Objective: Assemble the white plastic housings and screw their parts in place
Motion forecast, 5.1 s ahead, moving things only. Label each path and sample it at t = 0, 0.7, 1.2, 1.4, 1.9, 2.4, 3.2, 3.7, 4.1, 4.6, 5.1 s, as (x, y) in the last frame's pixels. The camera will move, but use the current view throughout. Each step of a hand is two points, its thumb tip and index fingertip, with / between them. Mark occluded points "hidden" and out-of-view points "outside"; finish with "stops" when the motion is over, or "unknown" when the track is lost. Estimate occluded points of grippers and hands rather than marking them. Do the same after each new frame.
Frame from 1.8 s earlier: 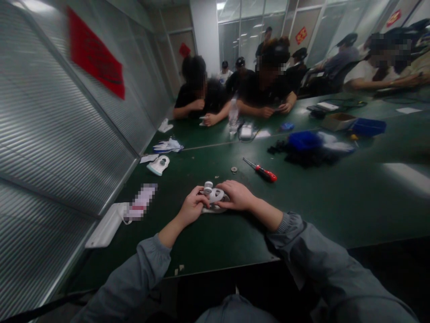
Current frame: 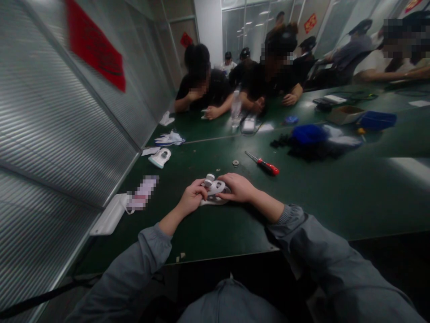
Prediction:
left hand: (203, 194)/(205, 201) (206, 191)/(209, 196) (205, 192)/(208, 196) (206, 192)/(208, 197) (205, 192)/(208, 198) (206, 191)/(208, 197) (205, 192)/(208, 198) (204, 194)/(208, 198) (197, 193)/(202, 194) (206, 198)/(209, 192) (211, 200)/(216, 186)
right hand: (217, 196)/(217, 183) (217, 196)/(217, 183) (217, 196)/(217, 183) (217, 196)/(217, 183) (216, 196)/(217, 183) (217, 196)/(217, 183) (217, 196)/(216, 183) (217, 198)/(217, 183) (231, 172)/(232, 167) (233, 171)/(234, 164) (232, 175)/(231, 168)

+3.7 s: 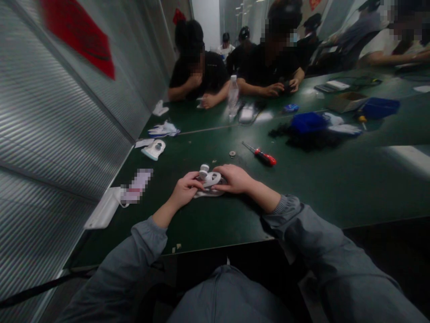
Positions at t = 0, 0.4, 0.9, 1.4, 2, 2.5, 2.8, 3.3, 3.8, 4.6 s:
white plastic housing assembly: (210, 182) (209, 183) (211, 182) (212, 182) (212, 182) (202, 177) (197, 174) (196, 174) (200, 179) (205, 187)
small round plastic washer: (232, 153) (232, 153) (232, 153) (228, 158) (224, 166) (222, 167) (222, 170) (219, 173) (214, 168) hidden
left hand: (200, 186)/(204, 190) (192, 185)/(197, 186) (201, 190)/(204, 184) (207, 192)/(211, 178) (211, 188)/(215, 173) (199, 178)/(199, 163) (193, 173)/(194, 161) (188, 170)/(193, 164) (193, 174)/(199, 168) (200, 181)/(207, 172)
right hand: (212, 190)/(212, 174) (227, 163)/(228, 158) (230, 163)/(230, 155) (228, 166)/(228, 160) (226, 169)/(227, 164) (224, 170)/(225, 165) (226, 172)/(224, 168) (222, 176)/(222, 172) (220, 171)/(219, 170) (212, 184)/(210, 183)

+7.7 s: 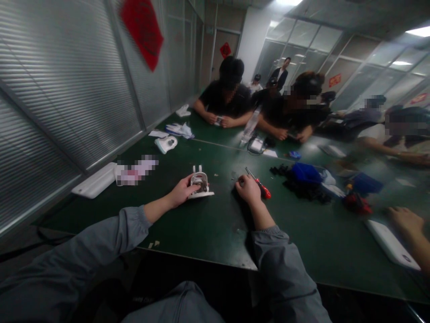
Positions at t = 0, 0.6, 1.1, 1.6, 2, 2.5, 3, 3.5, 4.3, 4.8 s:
right hand: (238, 182)/(239, 180) (237, 182)/(239, 175) (240, 182)/(239, 176) (241, 181)/(238, 179) (239, 181)/(237, 181) (237, 181)/(237, 182) (237, 181)/(236, 182) (235, 182)/(234, 183) (206, 187)/(203, 185) (204, 188)/(203, 187)

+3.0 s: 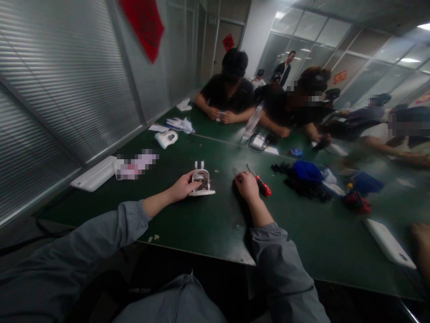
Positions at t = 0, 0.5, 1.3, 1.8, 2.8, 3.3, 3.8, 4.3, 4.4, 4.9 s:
right hand: (237, 177)/(237, 178) (235, 179)/(235, 179) (207, 182)/(204, 181) (205, 183)/(203, 182) (206, 183)/(205, 182) (205, 183)/(205, 182) (205, 183)/(205, 182) (205, 183)/(206, 182) (205, 184)/(206, 182) (204, 182)/(210, 180)

